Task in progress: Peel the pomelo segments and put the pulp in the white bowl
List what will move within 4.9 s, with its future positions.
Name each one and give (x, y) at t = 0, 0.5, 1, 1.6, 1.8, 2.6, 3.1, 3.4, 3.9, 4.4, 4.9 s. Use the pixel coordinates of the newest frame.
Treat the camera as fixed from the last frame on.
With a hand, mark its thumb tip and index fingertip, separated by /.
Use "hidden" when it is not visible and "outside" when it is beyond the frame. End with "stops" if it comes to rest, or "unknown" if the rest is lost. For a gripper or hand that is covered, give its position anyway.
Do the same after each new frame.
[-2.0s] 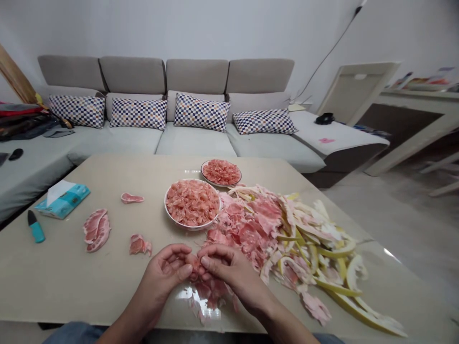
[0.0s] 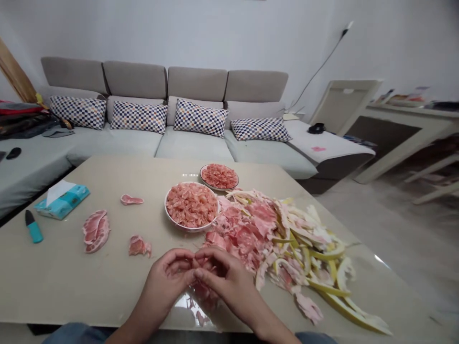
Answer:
left hand: (199, 269)/(194, 257) (198, 270)/(194, 260) (199, 266)/(198, 255) (201, 269)/(198, 257) (201, 265)/(198, 260) (201, 262)/(198, 259) (201, 264)/(204, 262) (197, 260)/(200, 260) (197, 261)/(199, 252) (201, 265)/(202, 258) (201, 270)/(197, 258)
right hand: (196, 272)/(195, 262) (203, 266)/(197, 265) (203, 265)/(195, 261) (203, 265)/(197, 259) (205, 260)/(199, 258) (205, 255)/(202, 252) (209, 252)/(206, 249) (204, 258)/(199, 256) (201, 263)/(199, 252) (203, 264)/(199, 274) (200, 265)/(197, 274)

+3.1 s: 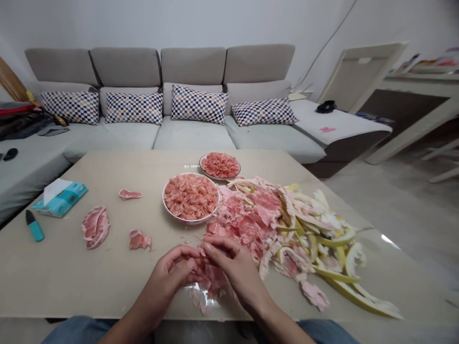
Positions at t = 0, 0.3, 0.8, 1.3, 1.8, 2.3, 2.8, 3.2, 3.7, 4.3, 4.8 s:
small chunk of pomelo pulp: (199, 257) (197, 259) (195, 256) (197, 256) (194, 258) (195, 260) (196, 261) (197, 261) (189, 257) (175, 234) (183, 171)
left hand: (197, 258)/(202, 256) (194, 255)/(198, 254) (194, 255)/(196, 245) (198, 259)/(200, 251) (198, 264)/(194, 252) (202, 266)/(196, 255) (201, 265)/(197, 264) (199, 261)/(195, 265) (185, 249)/(192, 246) (167, 222)/(174, 221) (178, 157)/(192, 165)
right hand: (206, 245)/(204, 242) (200, 252)/(197, 250) (197, 258)/(196, 246) (200, 258)/(196, 269) (196, 260)/(194, 268) (195, 259)/(195, 273) (194, 260)/(197, 274) (193, 265)/(199, 279) (221, 242)/(214, 243) (231, 233)/(230, 235) (231, 237)/(227, 244)

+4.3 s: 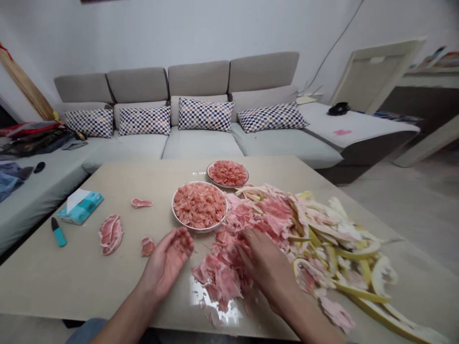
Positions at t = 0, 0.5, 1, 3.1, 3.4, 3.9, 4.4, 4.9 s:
white bowl of pomelo pulp: (200, 206) (200, 206) (200, 206) (188, 201) (179, 192) stops
small chunk of pomelo pulp: (185, 241) (191, 180) hidden hidden hidden hidden hidden hidden
pink pomelo segment with membrane: (148, 247) (148, 247) (148, 247) (149, 252) (146, 249) (156, 245) (207, 260) (207, 264)
left hand: (177, 229)/(184, 228) (186, 166)/(200, 173) (193, 181)/(193, 176) (152, 248)/(157, 234) (151, 250)/(156, 237) (169, 246)/(169, 235) (213, 276)/(209, 255) (214, 281)/(207, 263)
right hand: (240, 241)/(239, 243) (240, 246)/(236, 253) (232, 247)/(234, 258) (177, 230)/(178, 220) (159, 235)/(161, 222) (198, 247)/(195, 236) (219, 240)/(218, 255) (205, 269)/(203, 255)

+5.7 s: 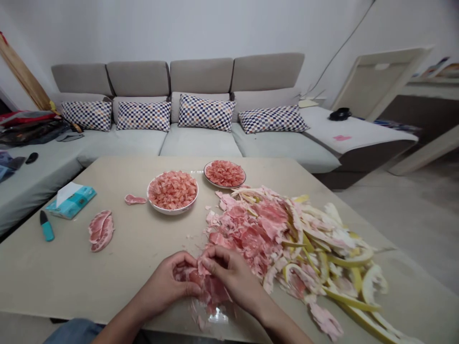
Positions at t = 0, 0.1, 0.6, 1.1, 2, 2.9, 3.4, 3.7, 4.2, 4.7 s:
pink pomelo segment with membrane: (195, 273) (195, 274) (194, 266) (184, 255) (186, 263) (178, 253) (186, 262) (186, 263) (188, 267) (190, 270)
left hand: (206, 293)/(201, 271) (205, 297)/(199, 274) (191, 262)/(199, 251) (186, 254)/(188, 246) (196, 268)/(183, 253) (187, 258)/(180, 247) (197, 272)/(184, 251) (199, 273)/(185, 255) (201, 277)/(188, 256) (194, 271)/(195, 256)
right hand: (200, 258)/(203, 267) (201, 255)/(205, 267) (217, 241)/(214, 251) (199, 261)/(194, 255) (198, 266)/(194, 273) (195, 265)/(191, 259) (199, 271)/(197, 274) (198, 270)/(199, 275) (202, 280)/(204, 281) (203, 276)/(207, 275)

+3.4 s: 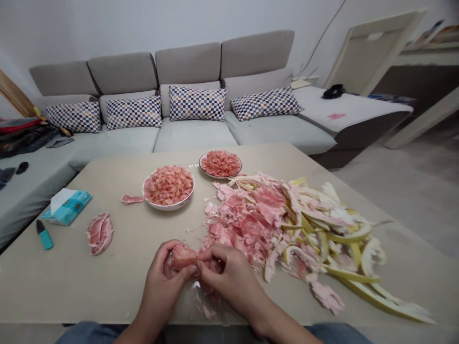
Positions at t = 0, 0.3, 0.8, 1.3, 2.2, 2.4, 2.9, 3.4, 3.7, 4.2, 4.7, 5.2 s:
pink pomelo segment with membrane: (184, 257) (184, 258) (187, 262) (188, 265) (182, 265) (180, 261) (177, 262) (176, 269) (175, 269) (174, 260) (165, 252) (188, 262)
left hand: (196, 265)/(182, 246) (198, 266)/(182, 250) (200, 270)/(186, 251) (190, 266)/(192, 250) (189, 270)/(194, 253) (187, 265)/(190, 247) (193, 263)/(184, 262) (198, 273)/(189, 272) (195, 275)/(185, 273) (186, 256)/(184, 254) (169, 246)/(176, 243) (197, 267)/(198, 253)
right hand: (198, 264)/(196, 268) (197, 264)/(198, 268) (202, 273)/(204, 273) (202, 269)/(206, 267) (216, 262)/(219, 264) (217, 260)/(217, 265) (212, 247)/(200, 239) (199, 267)/(197, 272) (206, 245)/(207, 255) (187, 209)/(184, 210) (179, 197)/(174, 194) (202, 264)/(199, 264)

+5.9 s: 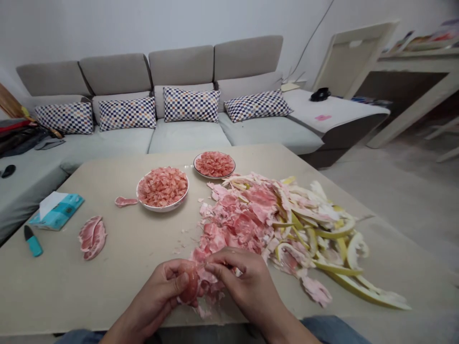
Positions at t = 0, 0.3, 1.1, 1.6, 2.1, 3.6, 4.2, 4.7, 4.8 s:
pink pomelo segment with membrane: (189, 282) (190, 283) (183, 267) (187, 273) (186, 273) (182, 271) (174, 274) (161, 267) (161, 271)
left hand: (192, 273)/(194, 290) (193, 276)/(197, 292) (192, 275)/(187, 256) (197, 285)/(194, 273) (195, 283)/(194, 270) (191, 268)/(189, 270) (180, 260)/(178, 271) (165, 249)/(166, 257) (166, 252)/(168, 262)
right hand: (209, 261)/(205, 270) (213, 260)/(207, 268) (223, 246)/(220, 249) (191, 287)/(193, 268) (198, 264)/(196, 279) (191, 261)/(191, 263) (204, 250)/(199, 245) (202, 252)/(196, 247) (198, 253)/(193, 249)

